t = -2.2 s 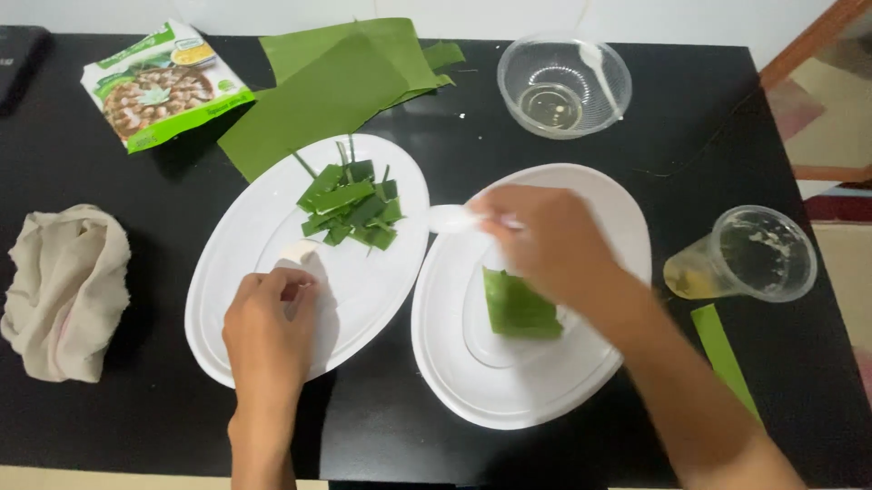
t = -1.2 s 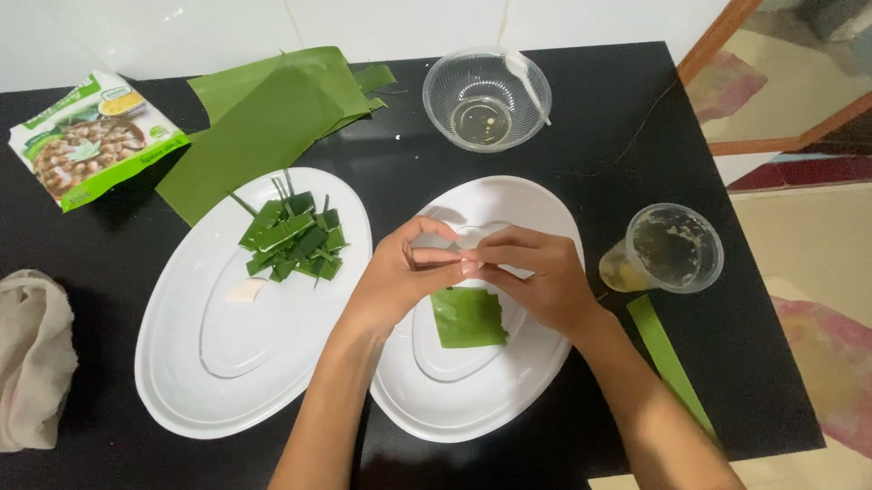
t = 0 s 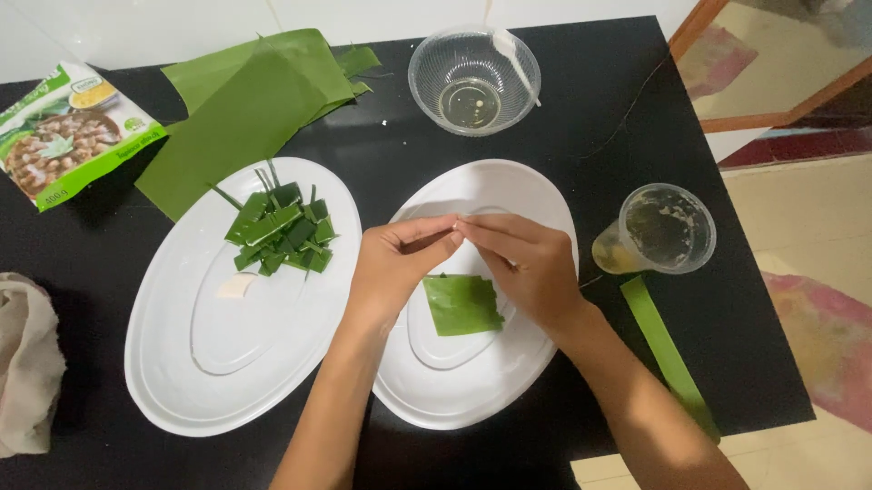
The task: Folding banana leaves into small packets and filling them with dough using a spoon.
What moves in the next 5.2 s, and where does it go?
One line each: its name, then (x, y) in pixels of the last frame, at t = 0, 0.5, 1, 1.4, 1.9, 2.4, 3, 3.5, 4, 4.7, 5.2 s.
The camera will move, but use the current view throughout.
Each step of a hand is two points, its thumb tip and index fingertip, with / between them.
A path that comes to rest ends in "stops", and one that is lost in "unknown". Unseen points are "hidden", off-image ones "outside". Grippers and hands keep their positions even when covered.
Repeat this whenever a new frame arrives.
small piece of white dough: (456, 230) (463, 250) (462, 249) (462, 248) (459, 244) (461, 246) (463, 249) (457, 241) (460, 245) (463, 251) (455, 242)
left hand: (469, 237)/(462, 220) (472, 256)/(453, 216) (474, 269)/(454, 221) (466, 258)/(457, 228) (471, 257)/(462, 233) (474, 265)/(452, 228) (468, 252)/(456, 230) (469, 251)/(462, 228) (473, 266)/(452, 231) (465, 256)/(453, 229) (467, 256)/(460, 234)
right hand: (470, 234)/(459, 227) (467, 254)/(460, 246) (463, 270)/(456, 256) (472, 256)/(462, 241) (469, 251)/(463, 229) (461, 262)/(454, 247) (469, 253)/(460, 240) (468, 248)/(459, 231) (461, 261)/(455, 248) (471, 255)/(459, 245) (469, 247)/(460, 244)

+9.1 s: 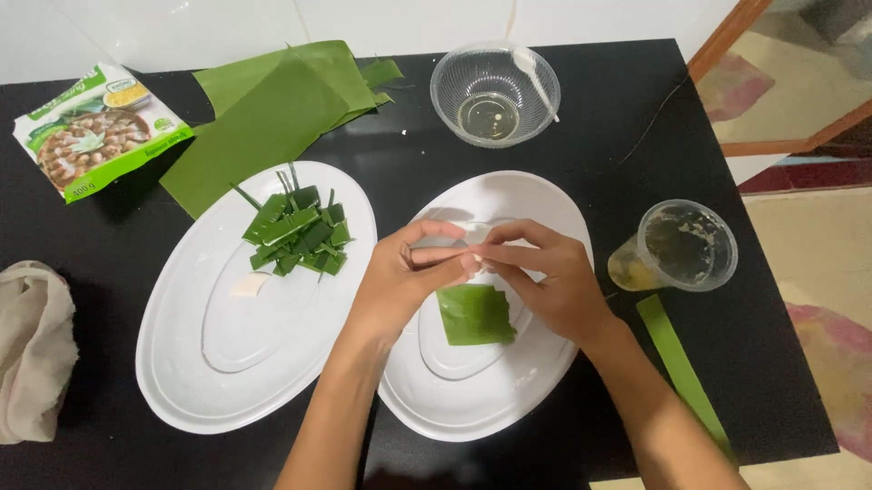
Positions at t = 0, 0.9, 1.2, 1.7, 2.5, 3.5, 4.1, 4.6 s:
left hand: (480, 263)/(468, 235) (488, 272)/(474, 235) (494, 276)/(471, 236) (482, 258)/(462, 232) (490, 274)/(478, 235) (484, 265)/(477, 248) (484, 268)/(473, 238) (494, 279)/(470, 238)

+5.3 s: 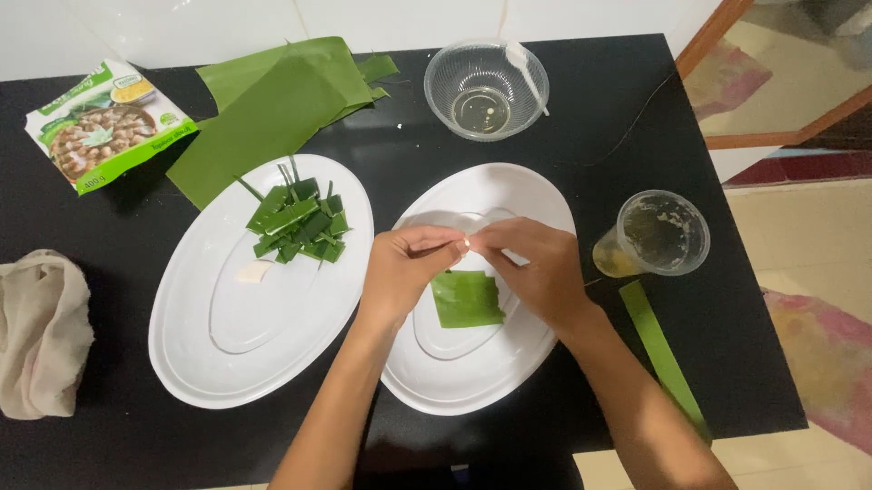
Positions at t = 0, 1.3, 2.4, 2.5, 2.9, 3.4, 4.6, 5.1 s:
small piece of white dough: (467, 244) (471, 245) (475, 248) (476, 249) (467, 243) (467, 247) (472, 279) (457, 287)
left hand: (467, 249)/(464, 235) (471, 247)/(464, 231) (478, 257)/(459, 222) (471, 252)/(456, 221) (470, 247)/(465, 235) (470, 252)/(462, 223) (460, 330)/(445, 306) (454, 309)/(444, 271)
right hand: (474, 246)/(469, 239) (480, 246)/(472, 235) (471, 253)/(465, 247) (468, 254)/(463, 244) (477, 247)/(470, 241) (466, 255)/(463, 237) (477, 278)/(472, 275) (466, 282)/(462, 286)

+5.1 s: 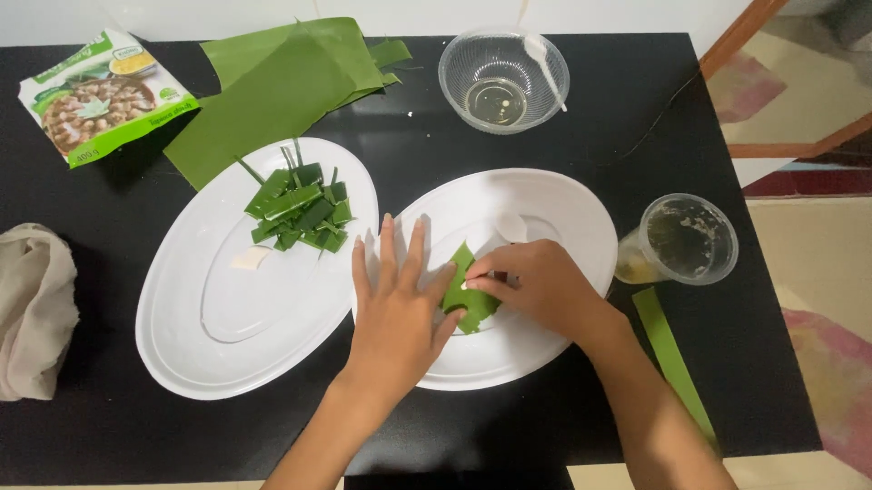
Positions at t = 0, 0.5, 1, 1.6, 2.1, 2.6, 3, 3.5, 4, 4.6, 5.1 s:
right hand: (475, 281)/(470, 285) (483, 289)/(473, 282) (483, 308)/(470, 299) (489, 304)/(478, 292) (482, 304)/(472, 291) (474, 313)/(467, 301) (470, 313)/(464, 296) (461, 322)/(460, 305) (471, 319)/(462, 312) (478, 318)/(471, 304) (484, 311)/(478, 301)

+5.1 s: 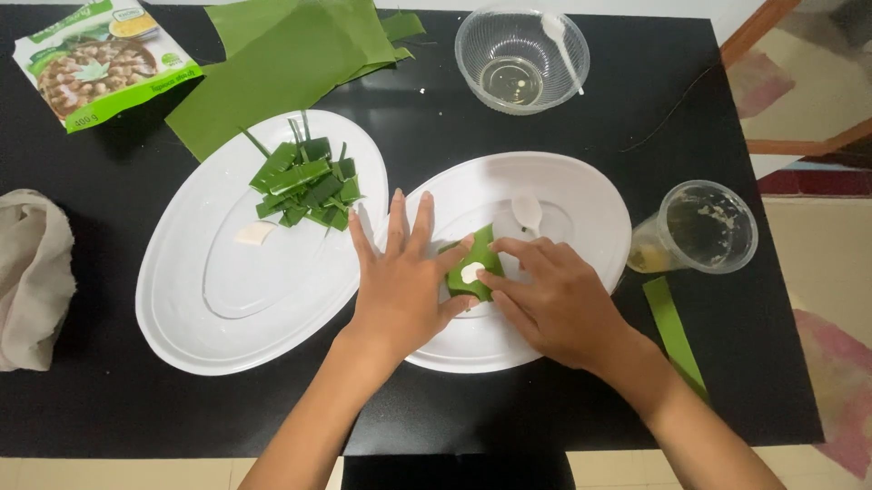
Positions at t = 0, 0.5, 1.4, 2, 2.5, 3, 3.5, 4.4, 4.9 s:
right hand: (495, 292)/(487, 283) (490, 284)/(480, 274) (478, 285)/(473, 280) (493, 294)/(484, 287) (500, 281)/(487, 273) (486, 282)/(477, 274) (478, 290)/(472, 283) (502, 288)/(493, 285) (492, 277)/(483, 271)

